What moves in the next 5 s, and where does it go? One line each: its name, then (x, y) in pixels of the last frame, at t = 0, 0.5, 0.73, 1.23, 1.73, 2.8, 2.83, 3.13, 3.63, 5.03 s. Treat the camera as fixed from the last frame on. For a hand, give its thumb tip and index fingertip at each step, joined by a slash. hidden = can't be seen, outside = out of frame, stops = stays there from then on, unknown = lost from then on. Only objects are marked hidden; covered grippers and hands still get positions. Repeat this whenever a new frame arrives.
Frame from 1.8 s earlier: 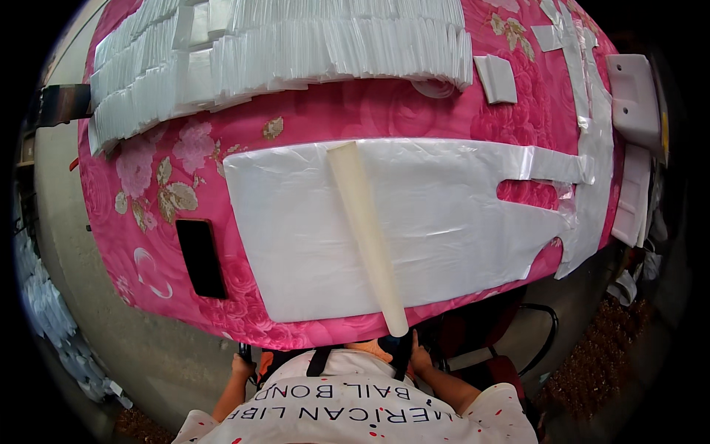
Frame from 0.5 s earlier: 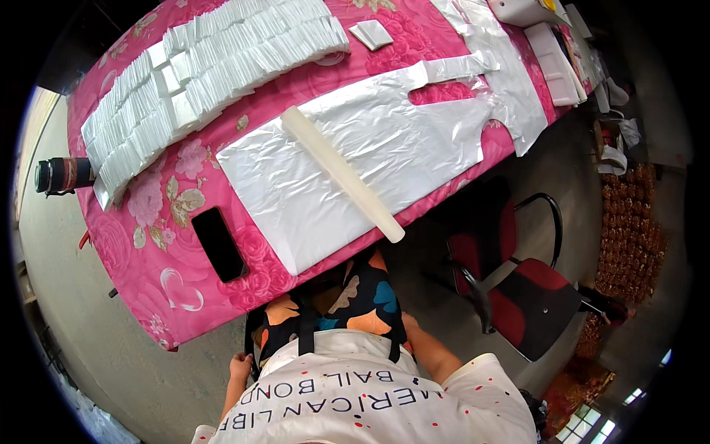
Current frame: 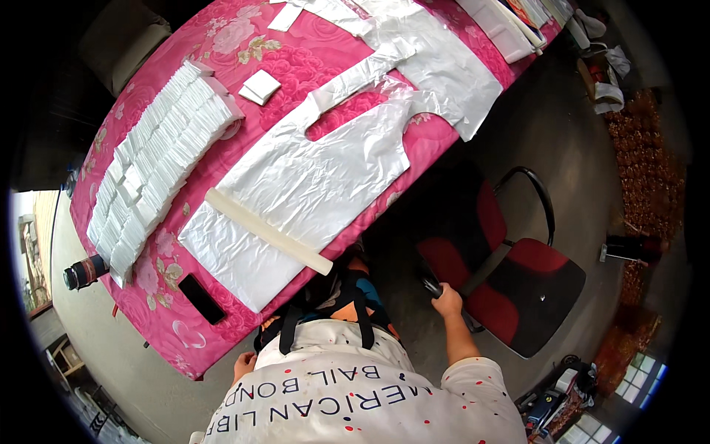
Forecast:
red and black armchair: (491, 264) (482, 272) (468, 291) (486, 274) (433, 320) (433, 320) (433, 320) (480, 203) (469, 203) (489, 198)
left hand: (254, 356)/(252, 354) (251, 335)/(249, 329) (239, 344)/(236, 340) (271, 341)/(267, 340) (379, 328)/(371, 335) (393, 341)/(383, 343) (392, 343)/(384, 344) (369, 331)/(361, 334) (359, 326)/(351, 329) (362, 241)/(359, 228)
right hand: (434, 303)/(443, 286) (406, 323)/(413, 315) (392, 321)/(399, 318) (429, 289)/(431, 291) (492, 187)/(494, 173) (520, 222)/(521, 216) (519, 222)/(521, 216) (495, 204)/(501, 199) (479, 198)/(487, 193) (461, 178)/(469, 177)

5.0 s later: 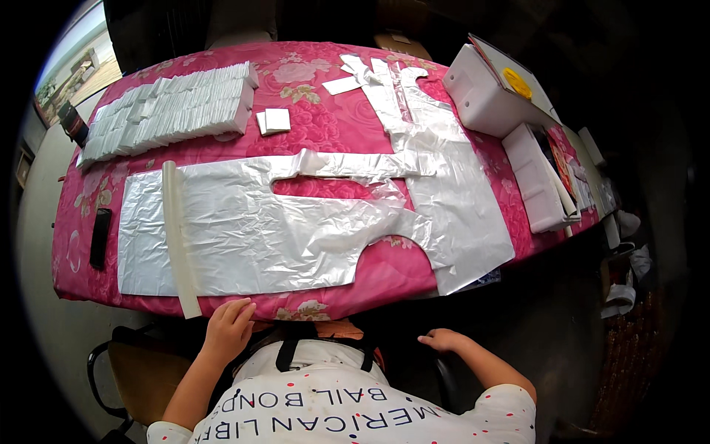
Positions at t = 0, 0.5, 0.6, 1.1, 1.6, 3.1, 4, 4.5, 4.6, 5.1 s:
loose bundle of white plastic aprons: (444, 178) (445, 187) (446, 185) (446, 196) (454, 189) (448, 196) (537, 183) stops
left hand: (251, 324)/(253, 307) (266, 311)/(268, 288) (268, 312)/(268, 288) (295, 300)/(300, 275) (350, 281)/(366, 258) (330, 272)/(343, 248) (319, 258)/(328, 234) (307, 266)/(315, 243) (301, 270)/(309, 246) (130, 246)/(120, 231)
right hand: (417, 339)/(427, 343) (481, 268)/(469, 272) (473, 268)/(467, 275) (475, 271)/(468, 277) (494, 251)/(488, 247) (495, 226)/(512, 238) (570, 169)/(595, 162) (500, 192)/(508, 180) (451, 219)/(458, 205) (413, 225)/(430, 221)

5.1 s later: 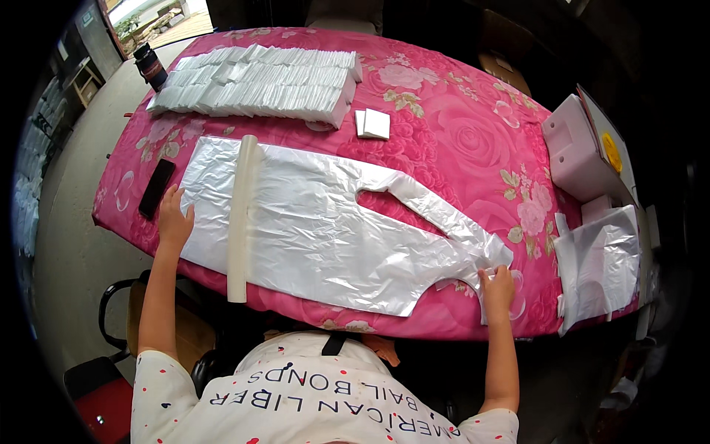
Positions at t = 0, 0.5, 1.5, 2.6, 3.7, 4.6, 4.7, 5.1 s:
translucent plastic roll: (240, 219) (240, 219) (355, 233) (351, 237) stops
flat stack of white plastic aprons: (322, 228) (334, 228) (392, 242) (394, 255) (400, 233) (409, 237) (406, 239) (396, 241)
left hand: (188, 207)/(181, 189) (202, 209)/(187, 196) (327, 153)/(325, 142) (284, 232)/(275, 196) (291, 226)/(271, 193) unknown
right hand: (479, 271)/(495, 272) (493, 269)/(504, 276) (514, 219)/(522, 210) (527, 241)/(527, 226) (437, 280)/(457, 259) (476, 218)/(495, 200) (474, 214)/(494, 196) (495, 213)/(496, 193)

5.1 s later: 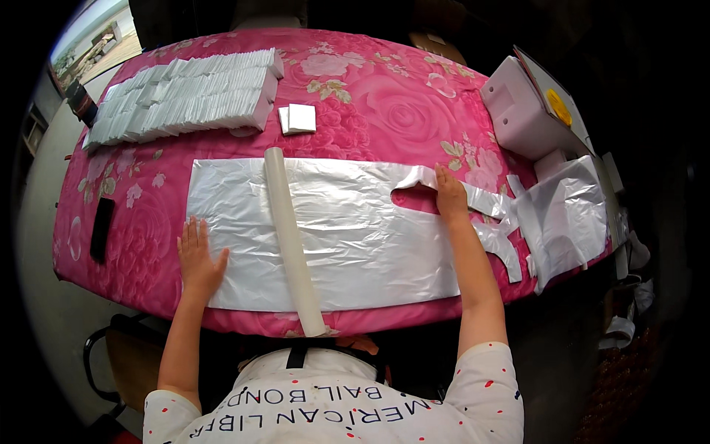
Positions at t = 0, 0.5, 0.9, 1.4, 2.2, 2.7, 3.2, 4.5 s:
translucent plastic roll: (290, 243) (290, 243) (290, 243) (288, 241) (504, 247) (379, 254) (362, 254) (347, 254)
flat stack of white plastic aprons: (346, 233) (340, 242) (345, 244) (336, 230) stops
right hand: (442, 185)/(439, 165) (484, 173)/(483, 164) (517, 191)/(518, 187) (281, 278)/(297, 226) (492, 264)/(514, 241) (376, 289)/(399, 246) (351, 284)/(375, 242) (496, 238)/(498, 235)

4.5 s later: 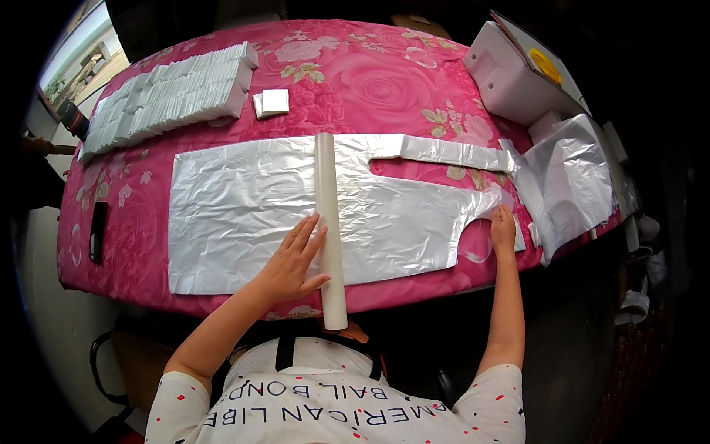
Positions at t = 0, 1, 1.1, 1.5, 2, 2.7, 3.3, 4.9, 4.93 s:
right hand: (495, 209)/(497, 206) (518, 201)/(530, 198) (524, 204)/(537, 199) (505, 200)/(518, 190) (507, 200)/(511, 190) (462, 211)/(473, 196) (452, 195)/(458, 186) (350, 239)/(358, 207) (362, 235)/(371, 204)

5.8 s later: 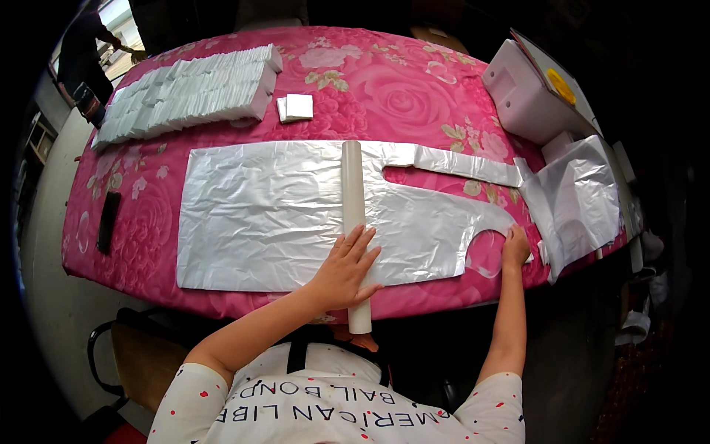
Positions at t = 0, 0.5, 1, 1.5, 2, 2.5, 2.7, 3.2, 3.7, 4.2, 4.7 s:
translucent plastic roll: (355, 235) (361, 236) (360, 237) (370, 245) stops
left hand: (378, 286)/(377, 247) (389, 264)/(389, 243) (239, 233)/(241, 237) (199, 233)/(200, 226) (353, 235)/(355, 206) (356, 243)/(355, 210) (355, 243)/(354, 210) (357, 243)/(357, 211) (360, 241)/(356, 210) (359, 241)/(356, 208) (337, 161)/(351, 168)
right hand: (510, 231)/(514, 227) (400, 259)/(406, 252) (349, 311)/(377, 302) (362, 317)/(378, 317) (368, 320)/(381, 319) (370, 219)/(380, 240) (387, 159)/(377, 174) (506, 143)/(499, 131) (229, 184)/(231, 168) (270, 257)/(264, 212) (369, 275)/(370, 242)

